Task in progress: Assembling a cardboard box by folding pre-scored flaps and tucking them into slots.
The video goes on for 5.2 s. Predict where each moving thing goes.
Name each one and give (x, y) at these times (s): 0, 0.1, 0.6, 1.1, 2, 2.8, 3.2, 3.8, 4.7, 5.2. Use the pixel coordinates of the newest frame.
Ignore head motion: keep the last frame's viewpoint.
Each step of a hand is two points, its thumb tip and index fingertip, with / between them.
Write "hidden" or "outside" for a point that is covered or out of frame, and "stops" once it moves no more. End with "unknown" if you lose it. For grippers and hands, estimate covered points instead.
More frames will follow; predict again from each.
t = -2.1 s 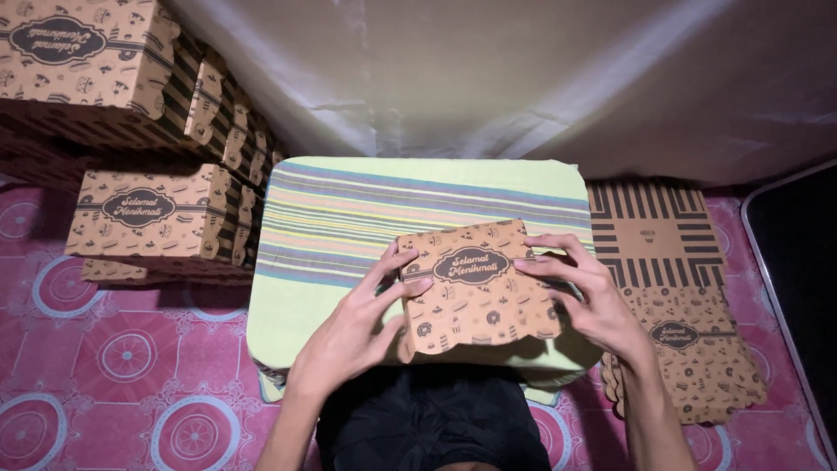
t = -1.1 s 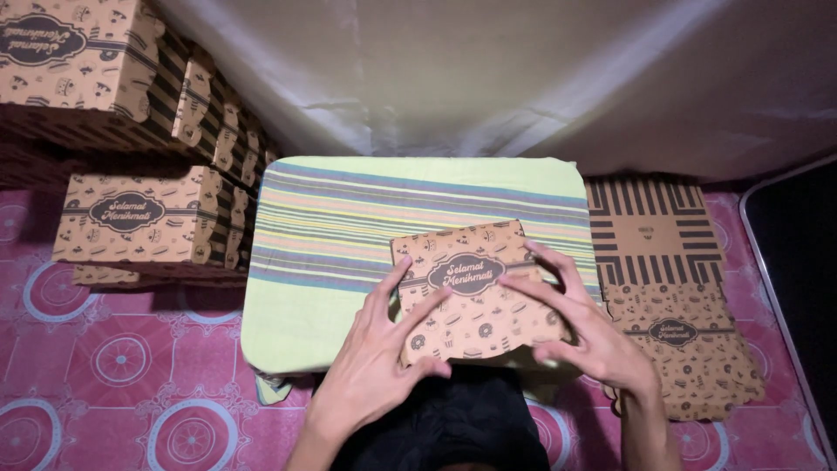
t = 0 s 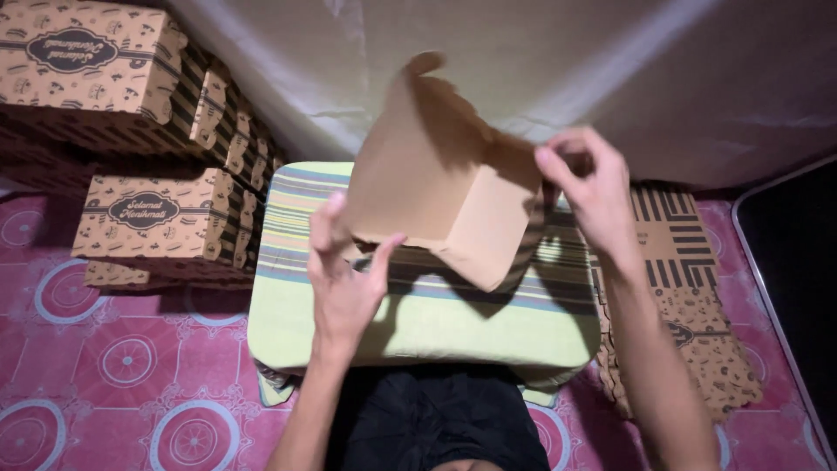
brown cardboard box with striped sides and printed lid: (449, 183) (452, 178) (440, 222) (452, 229) (448, 222) (444, 206) (446, 208) (454, 215) stops
left hand: (405, 230)/(340, 192) (417, 259)/(392, 219) (462, 338)/(464, 288) (400, 337)/(401, 323) (411, 312)/(410, 298) (398, 286)/(392, 286) (397, 288)/(399, 288) (411, 299)/(399, 278) (415, 294)/(402, 277) (415, 286)/(401, 274)
right hand: (526, 155)/(537, 150) (505, 132)/(536, 108) (411, 218)/(385, 146) (526, 328)/(531, 305) (512, 299)/(519, 277) (510, 283)/(511, 261) (512, 277)/(514, 274) (504, 291)/(514, 283) (497, 298)/(509, 254) (492, 290)/(516, 275)

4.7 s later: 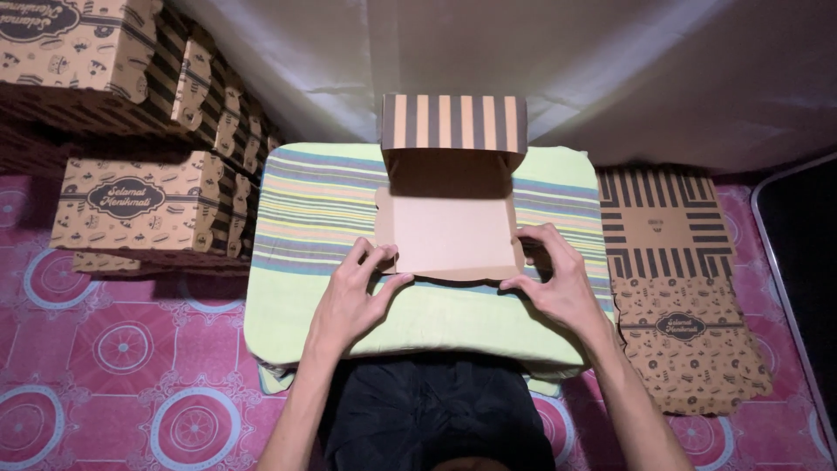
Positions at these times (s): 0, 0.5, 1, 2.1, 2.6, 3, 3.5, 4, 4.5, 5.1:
brown cardboard box with striped sides and printed lid: (452, 190) (451, 194) (451, 191) (449, 184) (450, 179) stops
left hand: (412, 277)/(398, 260) (411, 269)/(396, 256) (424, 268)/(398, 261) (434, 276)/(395, 247) (402, 266)/(392, 236) (412, 270)/(376, 226) (413, 273)/(384, 230) (410, 277)/(377, 225) (409, 268)/(373, 227) (407, 263)/(372, 224)
right hand: (497, 281)/(511, 235) (492, 274)/(518, 258) (478, 274)/(497, 247) (468, 281)/(443, 270) (413, 274)/(406, 264) (418, 275)/(414, 264) (417, 277)/(412, 269) stops

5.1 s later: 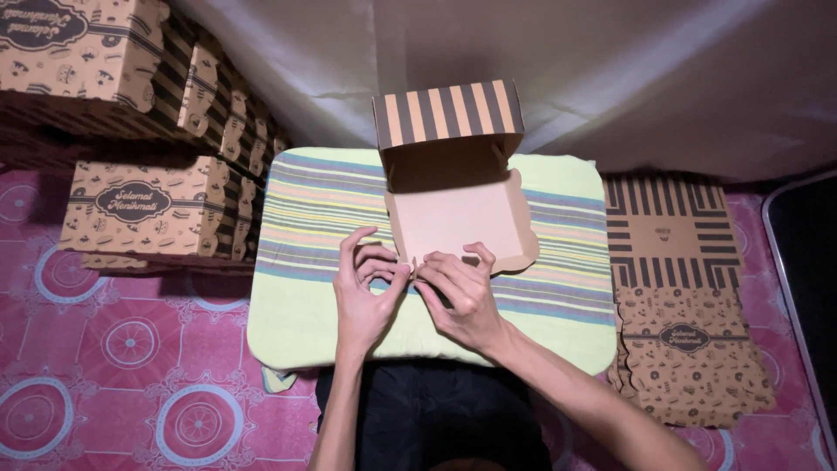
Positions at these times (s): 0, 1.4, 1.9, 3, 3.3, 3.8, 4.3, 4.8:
left hand: (410, 268)/(376, 227) (417, 273)/(415, 265) (414, 270)/(413, 263) (416, 270)/(420, 260) (417, 275)/(421, 266) (415, 272)/(417, 264) (411, 267)/(391, 226) (409, 267)/(387, 226)

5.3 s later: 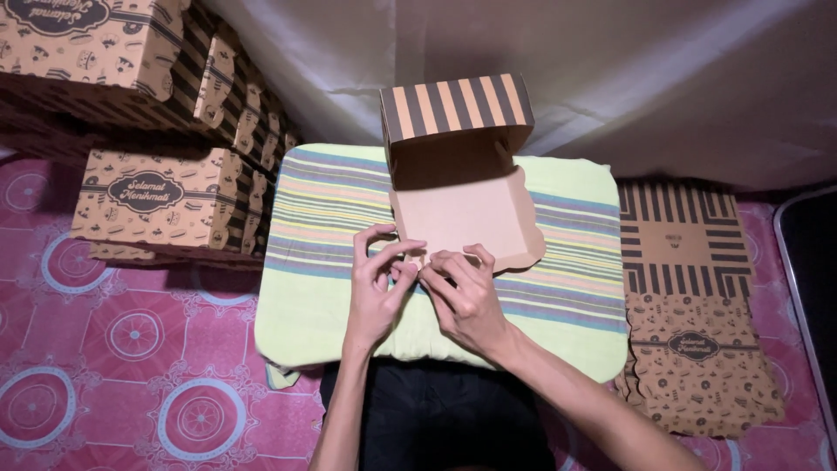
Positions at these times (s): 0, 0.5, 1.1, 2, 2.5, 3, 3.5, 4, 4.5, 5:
left hand: (418, 265)/(424, 246) (426, 269)/(430, 255) (433, 275)/(431, 262) (426, 271)/(419, 236) (428, 272)/(413, 227) (429, 271)/(431, 265) (427, 271)/(432, 260) (442, 282)/(433, 263) (435, 285)/(427, 269) (433, 284)/(427, 269)
right hand: (422, 278)/(422, 277) (426, 272)/(433, 272) (440, 270)/(443, 281) (438, 266)/(442, 275) (429, 268)/(435, 277) (443, 274)/(443, 277) (446, 277)/(441, 275) (444, 270)/(441, 284) stops

